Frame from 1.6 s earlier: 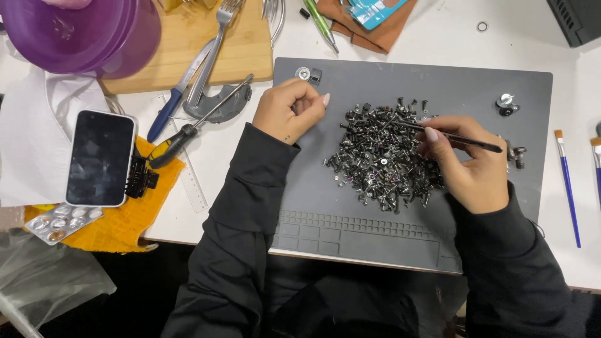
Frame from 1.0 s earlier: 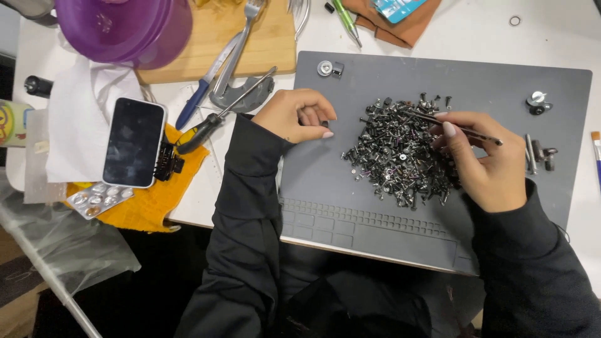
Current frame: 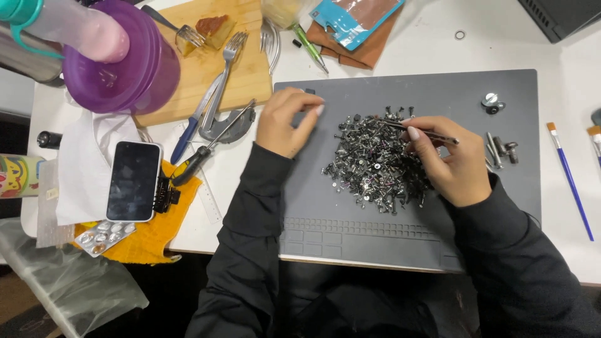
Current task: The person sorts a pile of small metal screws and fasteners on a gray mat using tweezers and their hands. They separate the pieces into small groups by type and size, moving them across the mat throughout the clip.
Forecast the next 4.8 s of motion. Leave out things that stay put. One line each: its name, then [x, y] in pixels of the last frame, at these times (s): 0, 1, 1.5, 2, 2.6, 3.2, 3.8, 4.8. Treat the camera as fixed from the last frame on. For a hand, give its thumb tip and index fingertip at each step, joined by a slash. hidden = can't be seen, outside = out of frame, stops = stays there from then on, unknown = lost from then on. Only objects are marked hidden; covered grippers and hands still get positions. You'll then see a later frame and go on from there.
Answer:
black metal tweezers: [419, 131] [432, 126] [455, 121] [562, 118] [572, 116] [456, 119] [440, 128] [407, 148]
small black fastener: [284, 133] [284, 137] [290, 131] [290, 131] [290, 131] [296, 129] hidden [293, 127]
left hand: [319, 106]/[321, 105] [278, 142]/[283, 135] [285, 127]/[290, 121] [287, 134]/[290, 122] [294, 140]/[294, 126] [301, 134]/[300, 129] [297, 127]/[296, 127] [346, 147]/[356, 147]
right hand: [415, 130]/[404, 127] [429, 120]/[418, 124] [450, 113]/[435, 123] [564, 104]/[541, 128] [574, 99]/[558, 116] [453, 112]/[444, 117] [434, 120]/[425, 127] [410, 140]/[402, 147]

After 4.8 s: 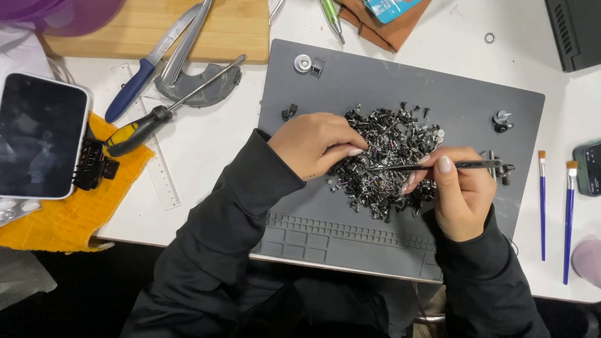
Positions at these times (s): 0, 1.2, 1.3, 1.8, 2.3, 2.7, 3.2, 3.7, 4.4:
black metal tweezers: [434, 166] [571, 144] [569, 143] [560, 139] [542, 152] [506, 162] [496, 157] [535, 157] [524, 157]
thin dark screw: hidden hidden hidden hidden [455, 149] [439, 166] hidden hidden hidden
thin silver screw: hidden hidden hidden hidden hidden hidden [436, 158] [457, 160] [448, 166]
left hand: [356, 147]/[364, 148] [337, 119]/[335, 120] [336, 118]/[335, 120] [336, 117]/[334, 120] [338, 121]/[337, 124] [340, 122]/[338, 125] [340, 122]/[337, 125] [344, 122]/[342, 125] [353, 124]/[350, 125]
right hand: [442, 159]/[425, 162] [581, 130]/[557, 138] [579, 130]/[555, 135] [564, 127]/[546, 136] [553, 138]/[530, 149] [498, 151]/[484, 161] [492, 146]/[477, 155] [542, 143]/[523, 156] [534, 143]/[515, 156]

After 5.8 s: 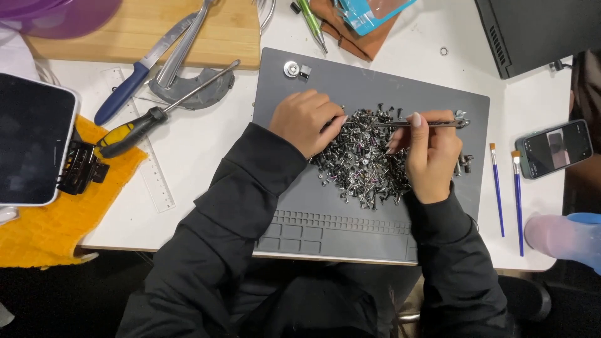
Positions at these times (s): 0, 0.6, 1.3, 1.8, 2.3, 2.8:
black metal tweezers: [420, 124] [528, 151] [498, 150] [442, 158] [431, 176] [431, 193]
short silver screw: hidden [466, 146] [450, 148] stops
left hand: [343, 115]/[339, 116] [332, 97]/[330, 103] [330, 93]/[327, 103] [334, 95]/[330, 103] stops
right hand: [419, 117]/[411, 123] [546, 137]/[531, 149] [504, 129]/[508, 143] [413, 161]/[413, 160] [406, 179]/[404, 177] [406, 190]/[405, 191]

